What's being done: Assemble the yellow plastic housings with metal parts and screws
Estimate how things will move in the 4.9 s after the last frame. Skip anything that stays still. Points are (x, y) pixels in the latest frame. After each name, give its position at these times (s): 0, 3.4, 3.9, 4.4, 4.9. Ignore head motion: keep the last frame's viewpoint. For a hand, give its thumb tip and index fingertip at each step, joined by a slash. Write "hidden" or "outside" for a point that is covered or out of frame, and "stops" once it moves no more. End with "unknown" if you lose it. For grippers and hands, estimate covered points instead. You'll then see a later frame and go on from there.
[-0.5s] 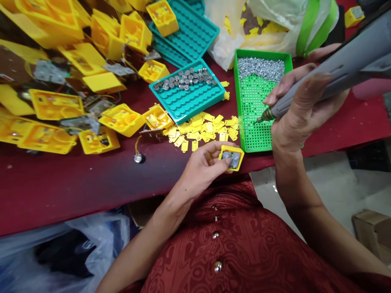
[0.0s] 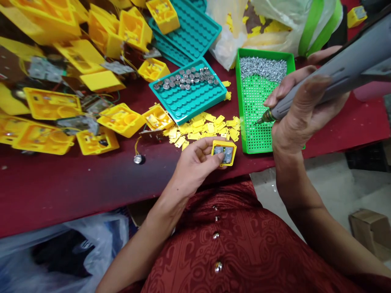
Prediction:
yellow plastic housing: (224, 153) hidden (213, 150) (168, 150) (154, 151)
gray electric screwdriver: (336, 73) hidden (351, 154) (295, 186) (295, 186)

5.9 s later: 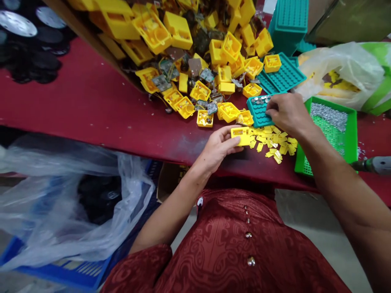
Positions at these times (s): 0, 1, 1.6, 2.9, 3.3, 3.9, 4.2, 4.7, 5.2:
yellow plastic housing: (241, 136) (243, 135) (246, 136) (254, 151) (254, 148) (240, 141) (239, 138) (252, 136) (256, 137)
left hand: (244, 136)/(242, 128) (246, 139)/(245, 126) (247, 139)/(245, 127) (251, 152)/(262, 147) (254, 151)/(257, 143) (240, 137)/(241, 132) (237, 135)/(239, 128) (253, 139)/(250, 127) (253, 145)/(254, 129)
right hand: (270, 112)/(266, 113) (249, 135)/(246, 137) (260, 136)/(256, 134) (255, 145)/(246, 148) (274, 114)/(267, 115) (261, 102)/(262, 104) (260, 107)/(262, 109) (255, 135)/(253, 139) (261, 139)/(260, 144)

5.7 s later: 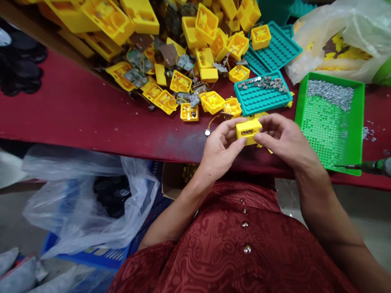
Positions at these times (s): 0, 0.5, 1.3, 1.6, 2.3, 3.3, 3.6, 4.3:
yellow plastic housing: (249, 131) (250, 141) (233, 137) (234, 138) (240, 139) (240, 138) (238, 140) (246, 136)
left hand: (253, 139)/(246, 122) (259, 142)/(250, 129) (241, 142)/(234, 128) (242, 141)/(235, 128) (248, 143)/(240, 130) (250, 142)/(240, 129) (248, 143)/(239, 130) (251, 141)/(245, 124)
right hand: (242, 138)/(252, 129) (261, 140)/(260, 142) (268, 141)/(265, 143) (266, 138)/(266, 144) (267, 128)/(260, 126) (274, 143)/(270, 146) (270, 146)/(266, 150) (252, 134)/(253, 135)

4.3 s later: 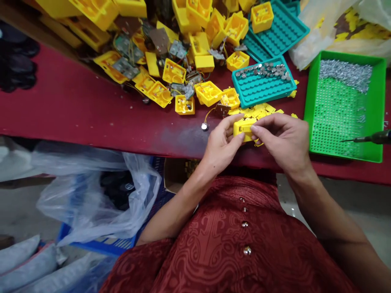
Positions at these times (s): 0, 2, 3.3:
yellow plastic housing: (245, 129) (260, 133) (301, 152)
gray electric screwdriver: (381, 138) (381, 138) outside
small yellow battery cover: (246, 128) (259, 131) (300, 149)
left hand: (250, 135)/(244, 116) (270, 139)/(263, 121) (317, 164)/(302, 143)

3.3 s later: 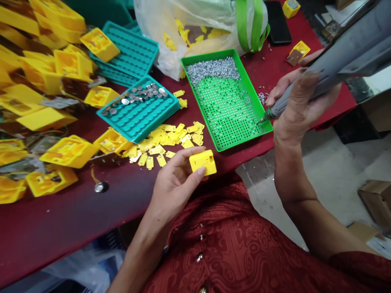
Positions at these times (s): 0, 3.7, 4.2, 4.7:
yellow plastic housing: (203, 164) (149, 192) (146, 238) hidden
gray electric screwdriver: (333, 65) hidden hidden (226, 153)
left hand: (217, 169)/(204, 151) (153, 185)/(154, 179) (148, 237)/(151, 228) (106, 240)/(120, 237)

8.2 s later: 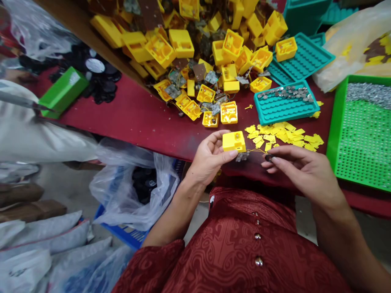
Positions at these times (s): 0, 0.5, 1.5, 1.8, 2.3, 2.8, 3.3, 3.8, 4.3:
yellow housing with wired circuit board and buzzer: (234, 142) (229, 148) (242, 142) (228, 153) (231, 167) (250, 176) (257, 155) (259, 158) (258, 154)
left hand: (243, 153)/(229, 134) (236, 158)/(222, 142) (254, 140)/(242, 138) (241, 154)/(236, 151) (247, 163)/(239, 167) (255, 161)/(264, 176) (261, 155)/(263, 142) (264, 155)/(265, 145) (274, 162)/(265, 145)
right hand: (268, 159)/(265, 156) (257, 164)/(256, 157) (281, 157)/(282, 146) (269, 155)/(265, 149) (268, 165)/(263, 160) (279, 144)/(275, 141) (266, 159)/(263, 157) (266, 162)/(261, 160) (270, 161)/(263, 162)

